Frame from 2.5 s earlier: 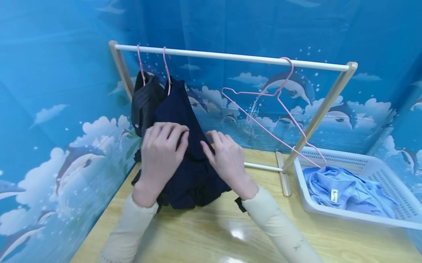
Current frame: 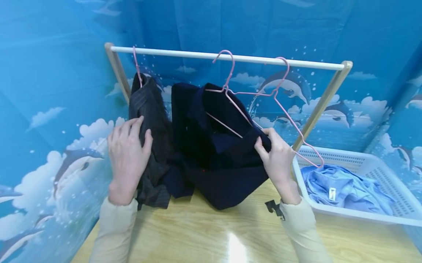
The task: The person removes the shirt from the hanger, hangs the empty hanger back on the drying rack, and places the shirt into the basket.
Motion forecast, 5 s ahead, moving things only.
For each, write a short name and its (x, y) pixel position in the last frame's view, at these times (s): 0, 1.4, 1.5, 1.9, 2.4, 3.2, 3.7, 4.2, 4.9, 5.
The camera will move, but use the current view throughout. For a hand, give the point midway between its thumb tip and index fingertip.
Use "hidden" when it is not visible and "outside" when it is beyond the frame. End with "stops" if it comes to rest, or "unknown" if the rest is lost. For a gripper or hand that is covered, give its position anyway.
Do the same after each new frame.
navy blue shirt: (216, 152) (245, 181) (244, 181) (243, 183) (241, 183) (241, 188) (237, 188) stops
pink wire hanger: (225, 101) (264, 149) (265, 148) (257, 149) (252, 150) (242, 154) (229, 158) (221, 156) stops
left hand: (144, 124) (207, 141) (204, 144) (199, 152) (199, 155) (207, 157) (212, 158) (204, 155) stops
right hand: (260, 135) (308, 174) (308, 173) (306, 171) (301, 170) (291, 173) (278, 175) (289, 164) (298, 165) (303, 164)

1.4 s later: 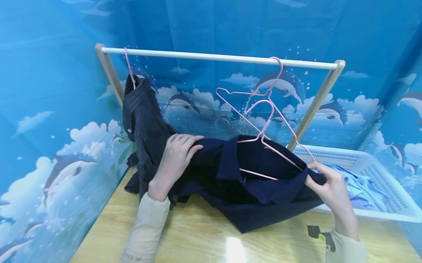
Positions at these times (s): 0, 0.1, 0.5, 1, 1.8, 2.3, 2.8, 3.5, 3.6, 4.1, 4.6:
navy blue shirt: (241, 183) (240, 182) (240, 184) (238, 185) (237, 189) (233, 190) (230, 191) stops
pink wire hanger: (260, 150) (261, 149) (253, 150) (248, 150) (237, 154) (224, 159) (216, 157) (218, 155) (219, 156) (218, 156) (213, 153)
left hand: (202, 142) (200, 146) (194, 154) (194, 156) (202, 158) (208, 159) (200, 157) (200, 155) (201, 156) (199, 156) (194, 155)
right hand: (303, 173) (303, 172) (301, 170) (296, 169) (286, 173) (274, 175) (285, 164) (293, 165) (299, 163) (303, 164) (295, 161)

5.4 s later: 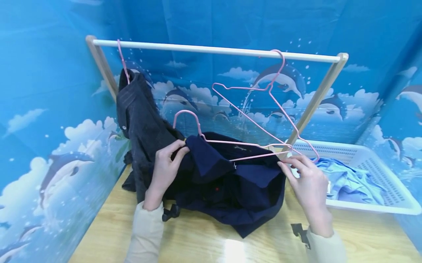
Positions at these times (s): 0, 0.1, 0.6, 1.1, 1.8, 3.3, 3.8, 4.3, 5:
navy blue shirt: (227, 184) (225, 184) (224, 189) stops
pink wire hanger: (207, 145) (207, 145) (222, 157) (225, 160) (281, 156) (243, 95) (240, 98) (233, 100) (233, 100)
left hand: (189, 148) (189, 147) (201, 157) (206, 157) (205, 158) (204, 162) (205, 163) (212, 164) (227, 188)
right hand: (282, 161) (283, 160) (268, 163) (263, 171) (337, 169) (283, 107) (275, 115) (271, 138) (232, 185)

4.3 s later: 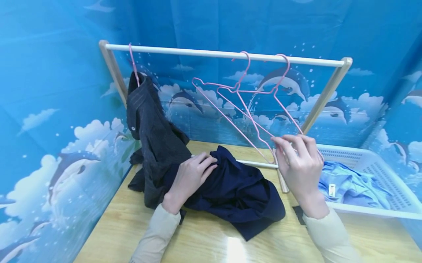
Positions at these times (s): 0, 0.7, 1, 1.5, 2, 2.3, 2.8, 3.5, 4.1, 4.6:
left hand: (217, 165) (231, 189) (202, 171) (188, 181) (189, 185) (202, 166) (231, 196) (223, 193) (221, 184) (222, 183)
right hand: (275, 140) (236, 186) (239, 191) (261, 204) (263, 199) (262, 197) (257, 195) (241, 193) (237, 183) (243, 188)

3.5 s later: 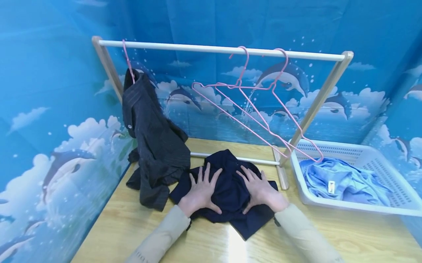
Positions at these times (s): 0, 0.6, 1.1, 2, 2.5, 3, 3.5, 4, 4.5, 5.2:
navy blue shirt: (228, 192) (227, 184) (229, 187) (297, 179) (343, 181) (380, 172) (344, 173) stops
left hand: (221, 191) (219, 182) (220, 181) (271, 172) (316, 172) (366, 168) (331, 174) (316, 179) (305, 169) (322, 191)
right hand: (239, 191) (236, 181) (242, 186) (305, 172) (354, 176) (405, 173) (358, 173) (365, 178) (330, 173) (322, 176)

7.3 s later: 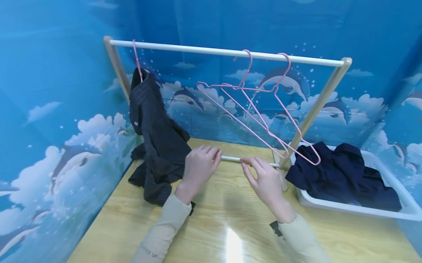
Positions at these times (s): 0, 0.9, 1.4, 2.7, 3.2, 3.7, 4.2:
dark gray shirt: (157, 137) (157, 137) (159, 140) (186, 136) (197, 159) (209, 173) (212, 177)
pink wire hanger: (141, 77) (141, 77) (147, 79) (187, 80) (199, 117) (207, 142) (221, 149)
left hand: (220, 152) (135, 114) (149, 119) (146, 113) (151, 111) (166, 140) (175, 145)
right hand: (241, 163) (176, 127) (162, 122) (219, 121) (242, 146) (255, 160) (255, 159)

